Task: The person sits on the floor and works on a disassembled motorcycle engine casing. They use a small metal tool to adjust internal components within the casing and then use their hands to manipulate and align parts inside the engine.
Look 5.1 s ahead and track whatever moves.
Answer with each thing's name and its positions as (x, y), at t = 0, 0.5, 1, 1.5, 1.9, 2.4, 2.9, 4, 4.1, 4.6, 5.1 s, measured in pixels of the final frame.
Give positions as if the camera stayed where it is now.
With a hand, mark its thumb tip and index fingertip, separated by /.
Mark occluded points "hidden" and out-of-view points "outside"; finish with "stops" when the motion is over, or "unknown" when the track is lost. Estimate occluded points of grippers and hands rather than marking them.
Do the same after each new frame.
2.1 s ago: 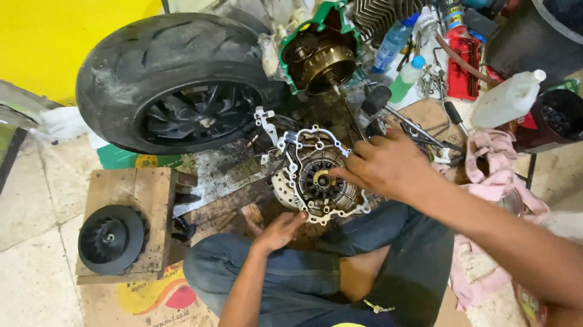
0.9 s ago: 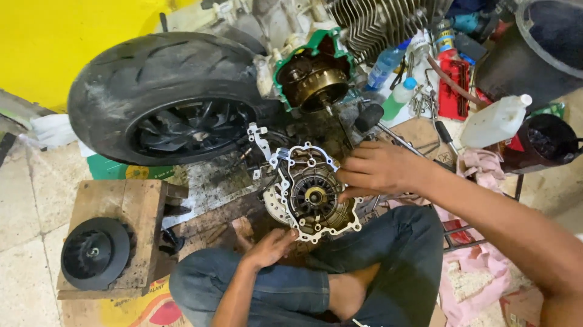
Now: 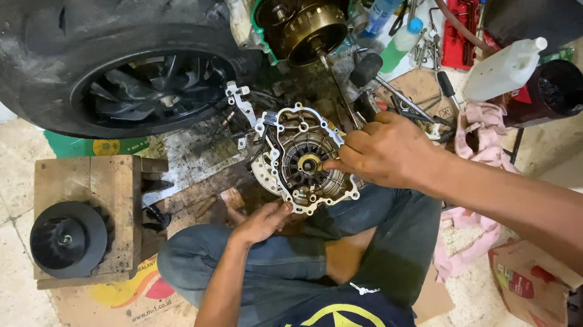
small silver hex key: hidden hidden hidden (349, 157) (347, 158) (360, 160) (343, 188) (340, 198) (330, 176) hidden hidden
left hand: (287, 205)/(285, 217) (288, 205)/(287, 210) (290, 205)/(284, 208) (295, 222)/(280, 238) (295, 227)/(283, 238) (282, 212)/(287, 213) (295, 210)/(298, 200) (326, 206)/(321, 197) (318, 189)/(319, 177) (301, 171)/(300, 156) (305, 176)/(296, 159)
right hand: (329, 160)/(359, 157) (329, 156)/(359, 162) (342, 150)/(328, 162) (365, 153)/(353, 164) (363, 163)/(347, 162) (368, 178)/(351, 175) (428, 168)/(413, 186) (436, 183)/(420, 202) (400, 166)/(393, 190) (319, 146)/(326, 163) (297, 166)/(299, 174)

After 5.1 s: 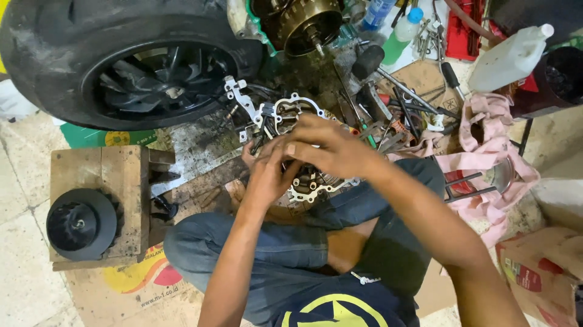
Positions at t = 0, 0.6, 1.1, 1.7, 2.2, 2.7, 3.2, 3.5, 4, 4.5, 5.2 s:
small silver hex key: hidden (296, 167) (315, 154) (305, 153) (311, 155) (316, 157) (305, 155) (314, 163) (315, 156) (303, 155) (309, 155)
left hand: (303, 163)/(293, 147) (299, 165)/(296, 150) (280, 157)/(268, 131) (304, 173)/(290, 140) (317, 177)/(294, 143) (316, 178)/(293, 143) (315, 178)/(296, 145) (312, 171)/(296, 146) (310, 179)/(298, 148) (316, 181)/(297, 144) (318, 181)/(297, 145)
right hand: (290, 146)/(293, 155) (301, 166)/(308, 174) (321, 167)/(306, 164) (295, 143)/(302, 173) (296, 173)/(310, 175) (324, 165)/(305, 161) (300, 144)/(302, 169) (319, 174)/(307, 167) (322, 146)/(297, 160) (292, 141)/(300, 171) (304, 142)/(306, 164)

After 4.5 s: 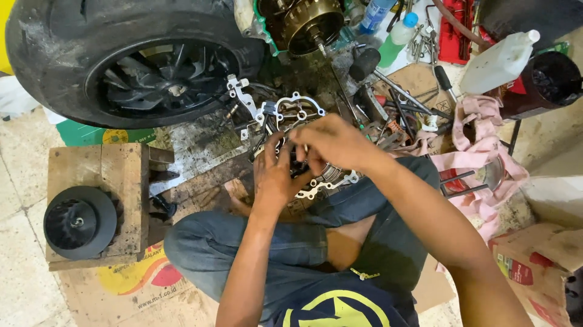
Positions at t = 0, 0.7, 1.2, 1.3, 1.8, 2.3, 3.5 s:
small silver hex key: (303, 148) (309, 148) (319, 142) (314, 147) (320, 145) (326, 142) (320, 144)
left hand: (315, 176)/(295, 140) (317, 176)/(295, 141) (311, 175)/(295, 142) (310, 174)/(294, 142) (300, 158)/(299, 148) (310, 162)/(301, 161) (306, 162)/(298, 162)
right hand: (293, 134)/(301, 163) (304, 135)/(306, 157) (329, 151)/(303, 147) (328, 142)/(303, 153) (302, 145)/(313, 169) (326, 152)/(311, 152) (334, 134)/(317, 155)

